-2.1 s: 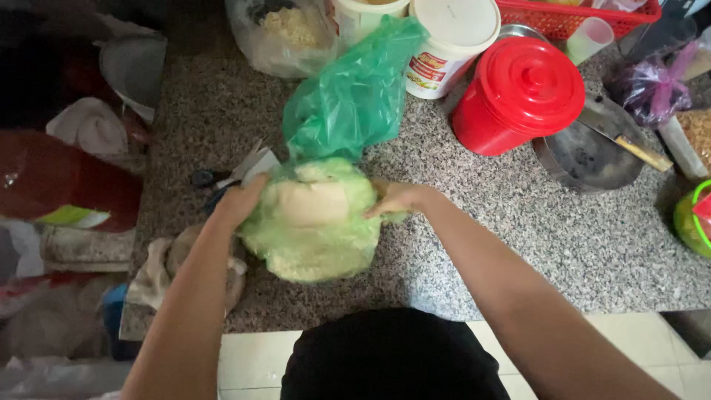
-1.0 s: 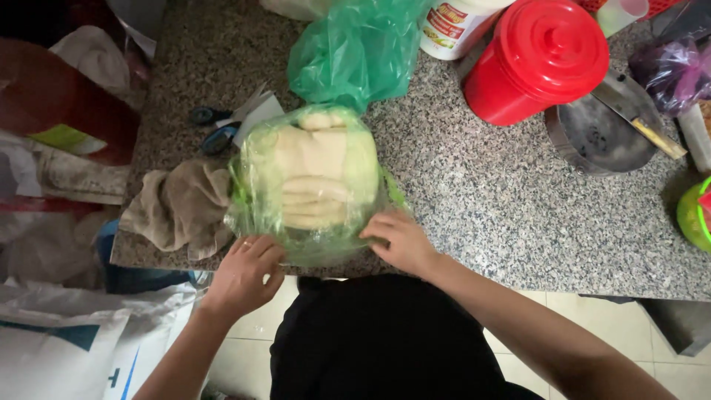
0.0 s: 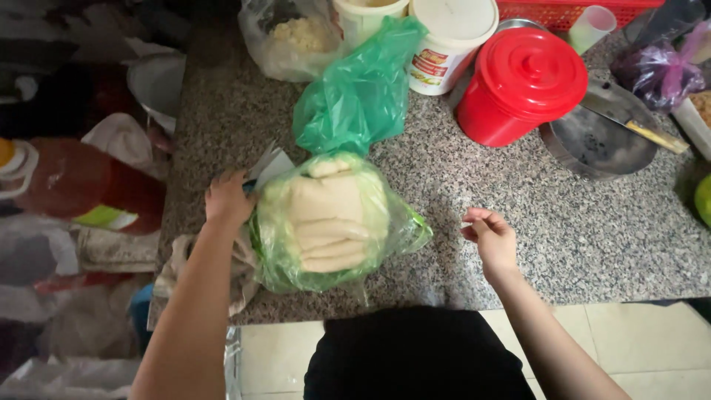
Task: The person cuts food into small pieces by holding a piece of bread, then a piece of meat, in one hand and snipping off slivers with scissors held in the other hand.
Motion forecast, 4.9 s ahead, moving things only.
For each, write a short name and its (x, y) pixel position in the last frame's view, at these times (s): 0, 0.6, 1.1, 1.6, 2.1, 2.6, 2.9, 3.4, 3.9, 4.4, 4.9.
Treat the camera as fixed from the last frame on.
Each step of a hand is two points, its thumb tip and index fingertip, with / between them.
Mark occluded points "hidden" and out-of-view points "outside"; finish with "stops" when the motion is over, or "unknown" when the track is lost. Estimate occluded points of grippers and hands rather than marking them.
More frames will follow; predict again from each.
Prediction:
scissors with black and blue handles: (251, 179) (226, 172) (385, 246) (414, 265) (446, 249) (427, 274) (434, 284) (489, 267) (498, 266) (537, 274) (562, 262)
long white piece of bread: (332, 229) (332, 229) (332, 229) (332, 229) (332, 229) (332, 229) (332, 229) (357, 232) (362, 235) (416, 215) (476, 228)
left hand: (254, 197)/(241, 170) (236, 175)/(217, 170) (397, 255)/(406, 256) (434, 281)/(441, 282) (452, 254)/(457, 253) (437, 284)/(437, 275) (444, 287)/(444, 274) (356, 255)/(361, 230) (386, 255)/(375, 243) (480, 235)/(476, 218) (569, 231)/(526, 212)
right hand: (475, 220)/(470, 214) (447, 209)/(440, 200) (397, 213)/(382, 215) (526, 187)/(498, 201) (496, 255)/(446, 268) (493, 296)/(507, 263) (462, 309)/(441, 293) (506, 285)/(492, 271) (516, 284)/(507, 273) (584, 279)/(553, 277) (613, 265)/(593, 255)

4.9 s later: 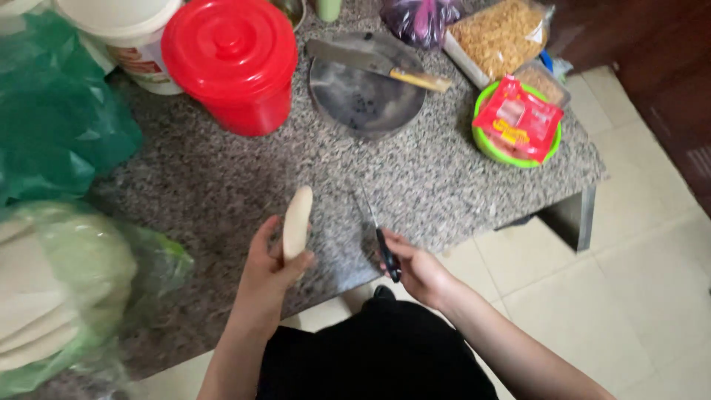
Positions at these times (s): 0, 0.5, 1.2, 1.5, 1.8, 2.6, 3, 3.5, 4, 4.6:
scissors with black and blue handles: (379, 233) (397, 210) (376, 228) (366, 228) (360, 228) (366, 237) (351, 229) (362, 227) (350, 223) (361, 221)
long white piece of bread: (297, 224) (341, 215) (342, 222) (346, 229) (342, 230) (332, 234) (332, 226) (324, 226) stops
left hand: (301, 245)/(278, 224) (349, 235)/(334, 211) (338, 210)/(344, 218) (340, 226)/(343, 215) (337, 228)/(339, 211) (332, 224)/(329, 216) (331, 219)/(329, 210) (319, 220)/(327, 211) (332, 213)/(333, 198) (320, 210)/(329, 203)
right hand: (390, 241)/(379, 232) (393, 231)/(394, 213) (376, 236)/(375, 225) (364, 240)/(362, 225) (363, 246)/(360, 224) (371, 252)/(368, 235) (352, 251)/(352, 229) (362, 247)/(359, 228) (355, 244)/(353, 225) (360, 238)/(361, 221)

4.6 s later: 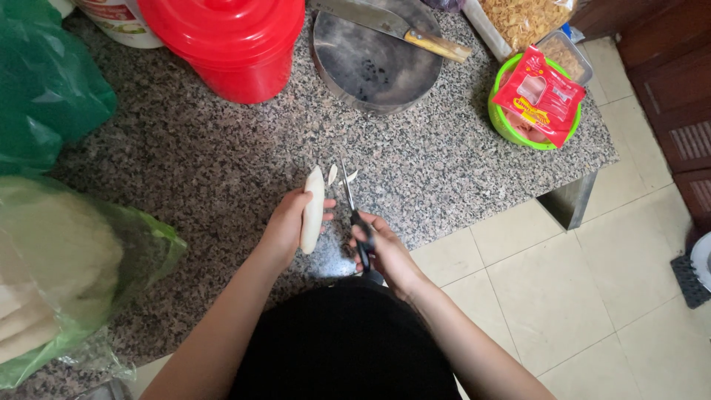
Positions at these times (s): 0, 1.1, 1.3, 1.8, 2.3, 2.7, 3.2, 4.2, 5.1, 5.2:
scissors with black and blue handles: (354, 213) (356, 211) (344, 215) (339, 215) (349, 216) (339, 213) (348, 217) stops

